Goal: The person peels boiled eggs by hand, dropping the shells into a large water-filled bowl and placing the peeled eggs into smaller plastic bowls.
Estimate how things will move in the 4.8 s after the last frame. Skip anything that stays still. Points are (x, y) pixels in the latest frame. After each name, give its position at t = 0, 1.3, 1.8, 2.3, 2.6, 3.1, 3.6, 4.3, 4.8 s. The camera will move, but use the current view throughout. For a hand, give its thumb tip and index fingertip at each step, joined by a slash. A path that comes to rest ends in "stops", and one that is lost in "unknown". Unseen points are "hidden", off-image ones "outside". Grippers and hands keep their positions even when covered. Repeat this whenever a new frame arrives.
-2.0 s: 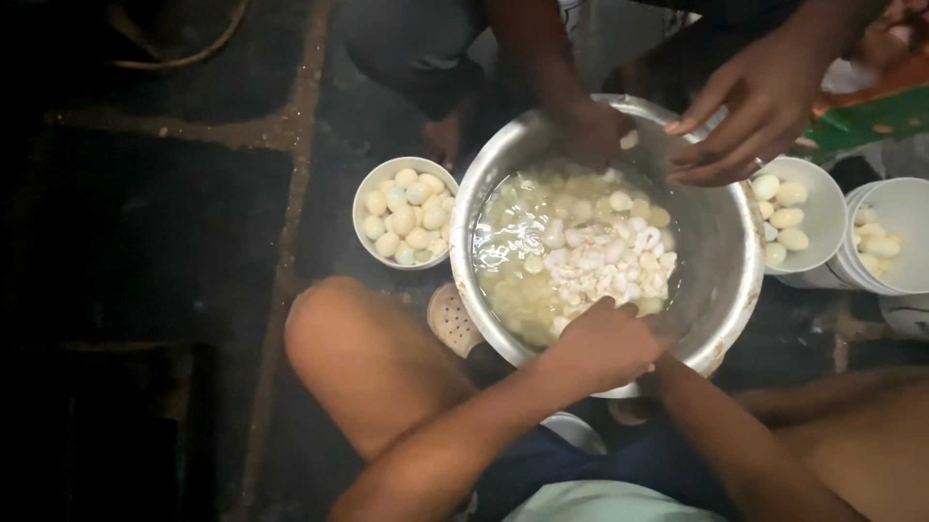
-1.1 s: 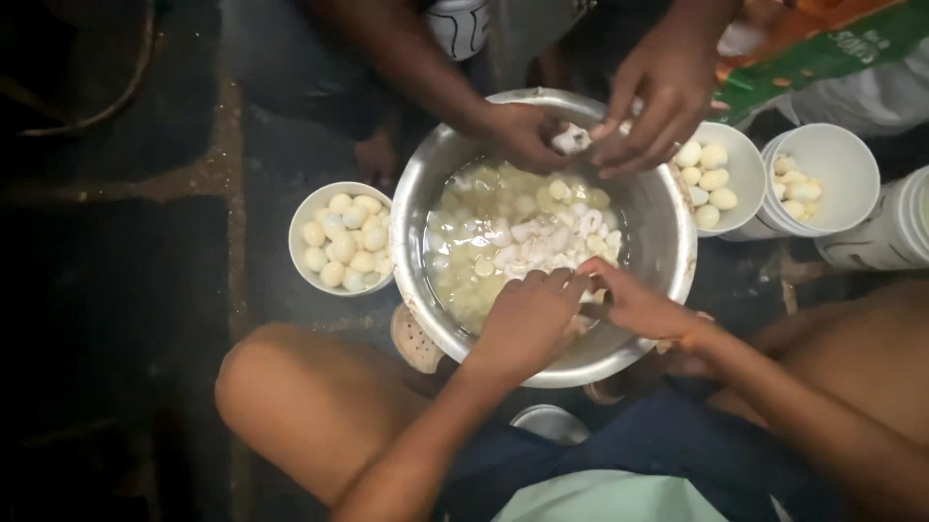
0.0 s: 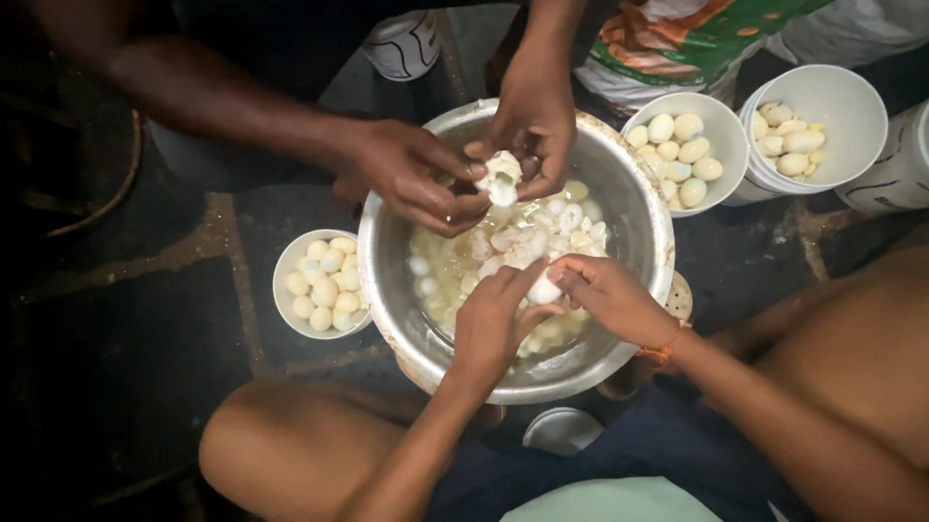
boiled egg: (544, 287) (539, 286) (535, 275) (536, 280) (532, 277) (532, 275) (533, 271) (535, 270) (519, 258)
left hand: (559, 314)/(541, 253) (556, 304)/(532, 263) (545, 298)/(525, 257) (554, 297)/(524, 267) (551, 298)/(523, 266) (549, 299)/(536, 253) (548, 300)/(531, 254) (542, 292)/(530, 252) (518, 267)/(515, 251)
right hand: (555, 274)/(543, 280) (544, 302)/(537, 268) (547, 286)/(536, 258) (546, 292)/(538, 263) (553, 285)/(543, 267) (549, 283)/(541, 260) (547, 282)/(535, 255) (548, 279)/(539, 254) (567, 257)/(552, 252)

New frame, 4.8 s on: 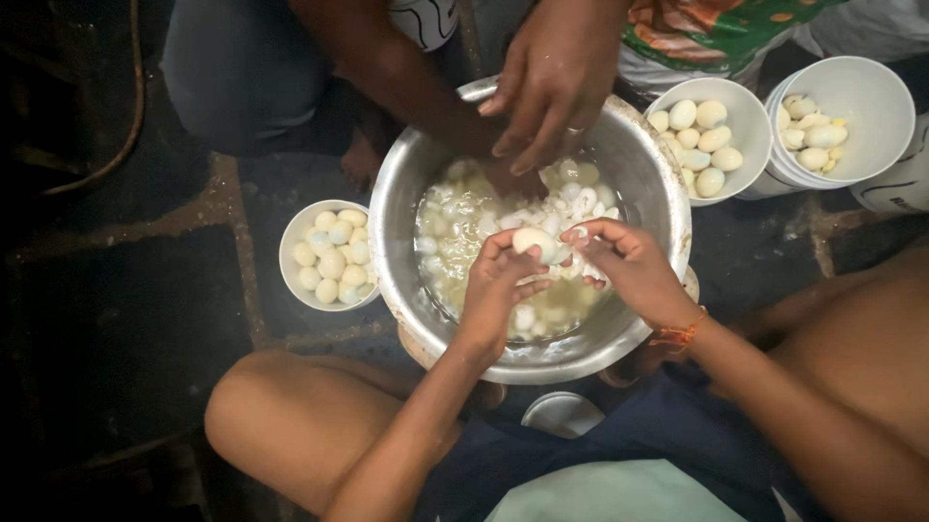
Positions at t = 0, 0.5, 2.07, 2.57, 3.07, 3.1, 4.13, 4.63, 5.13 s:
boiled egg: (533, 244) (535, 255) (572, 288) hidden hidden hidden hidden hidden hidden
left hand: (533, 252)/(528, 237) (554, 271)/(527, 240) (549, 236)/(530, 207) (545, 240)/(523, 205) (534, 244)/(519, 208) (536, 244)/(521, 208) (516, 219)/(497, 190) (532, 230)/(521, 201) (569, 324)/(571, 287)
right hand: (582, 244)/(566, 239) (565, 265)/(556, 243) (560, 299)/(556, 299) (581, 236)/(561, 219) (593, 226)/(586, 219) (602, 235)/(596, 229) (505, 262)/(489, 248) (545, 225)/(532, 212) (537, 275)/(535, 261)

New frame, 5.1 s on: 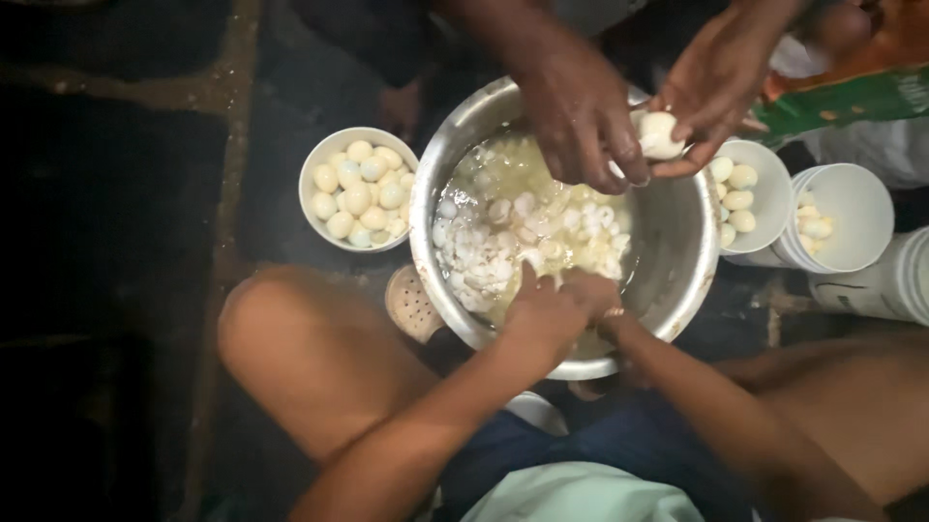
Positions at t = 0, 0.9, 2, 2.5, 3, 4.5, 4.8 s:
left hand: (575, 339)/(585, 304) (592, 296)/(595, 256) (618, 308)/(614, 249) (606, 308)/(610, 253) (609, 306)/(600, 255) (603, 295)/(588, 257) (598, 295)/(592, 249)
right hand: (543, 283)/(540, 269) (605, 281)/(587, 259) (615, 274)/(598, 261) (619, 270)/(598, 271) (614, 275)/(600, 262) (606, 283)/(602, 260) (608, 279)/(605, 251)

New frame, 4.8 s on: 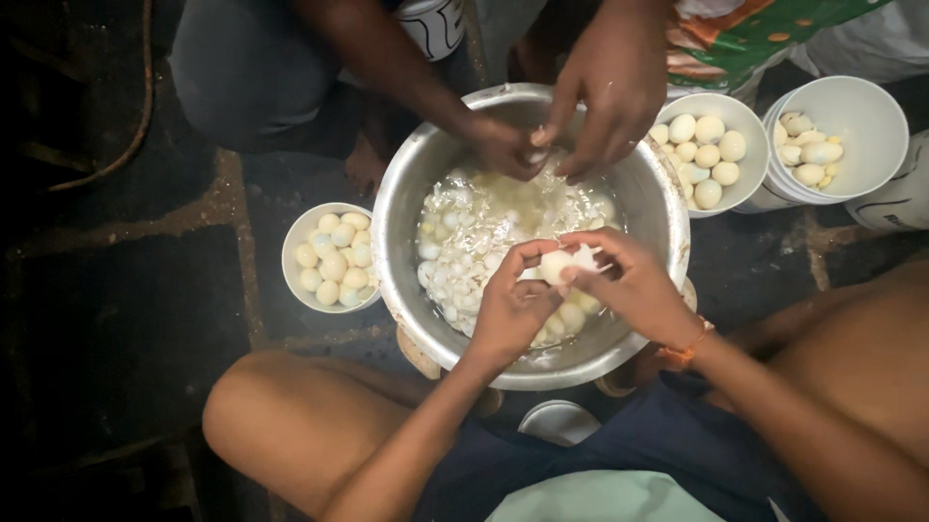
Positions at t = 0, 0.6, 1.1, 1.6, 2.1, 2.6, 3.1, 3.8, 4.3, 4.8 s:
left hand: (567, 292)/(553, 249) (562, 288)/(537, 234) (582, 305)/(548, 243) (567, 291)/(555, 247) (570, 296)/(548, 254) (565, 295)/(550, 247) (542, 281)/(532, 241) (550, 263)/(547, 237) (550, 252)/(525, 210) (555, 253)/(534, 215)
right hand: (572, 275)/(567, 247) (575, 265)/(565, 247) (573, 270)/(561, 258) (580, 257)/(559, 254) (571, 274)/(552, 258) (580, 271)/(575, 257) (592, 248)/(591, 233) (557, 293)/(558, 301) (548, 288)/(538, 266) (538, 291)/(529, 267)

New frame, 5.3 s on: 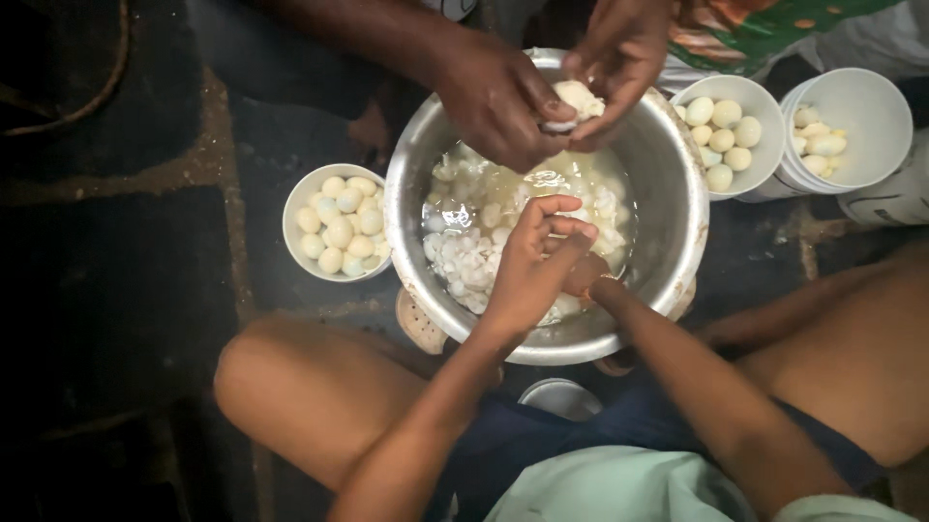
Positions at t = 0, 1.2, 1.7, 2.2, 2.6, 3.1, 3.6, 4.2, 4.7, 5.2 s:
boiled egg: hidden (577, 265) (560, 326) (580, 255) (571, 254) (577, 255) (579, 257) (581, 255) (574, 254) (566, 247)
left hand: (590, 239)/(577, 206) (574, 284)/(568, 256) (548, 291)/(545, 285) (584, 280)/(585, 235) (584, 280)/(579, 232) (593, 279)/(581, 231) (590, 286)/(582, 232) (595, 289)/(582, 225) (587, 283)/(573, 237) (583, 272)/(568, 226)
right hand: (538, 281)/(534, 251) (575, 277)/(559, 259) (560, 328)/(555, 306) (588, 258)/(566, 248) (582, 252)/(568, 252) (588, 251)/(571, 251) (591, 249)/(570, 246) (589, 250)/(571, 253) (580, 271)/(572, 240) (590, 256)/(579, 233)

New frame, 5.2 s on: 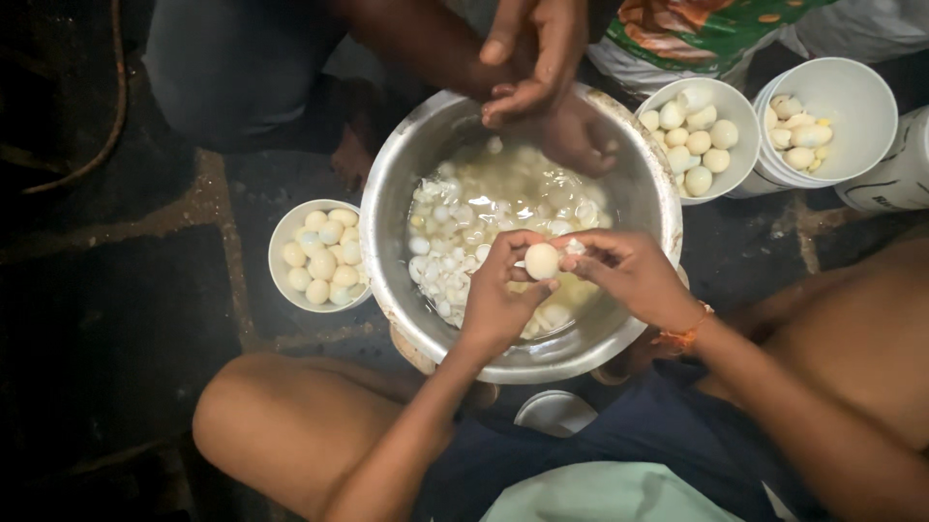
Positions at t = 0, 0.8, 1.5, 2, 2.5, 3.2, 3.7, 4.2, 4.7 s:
boiled egg: (541, 261) (541, 264) (538, 260) (537, 256) (533, 252) (573, 288) hidden hidden hidden
left hand: (559, 285)/(541, 240) (559, 293)/(545, 247) (555, 285)/(542, 246) (534, 264)/(522, 236) (533, 266)/(530, 241) (561, 275)/(561, 253) (529, 238)/(523, 220) (544, 250)/(536, 225) (557, 244)/(550, 222)
right hand: (565, 269)/(554, 245) (560, 273)/(553, 246) (565, 273)/(548, 241) (572, 265)/(554, 240) (581, 247)/(568, 237) (566, 264)/(545, 271) (557, 304)/(553, 290) (539, 295)/(534, 279) (687, 126)/(688, 127)

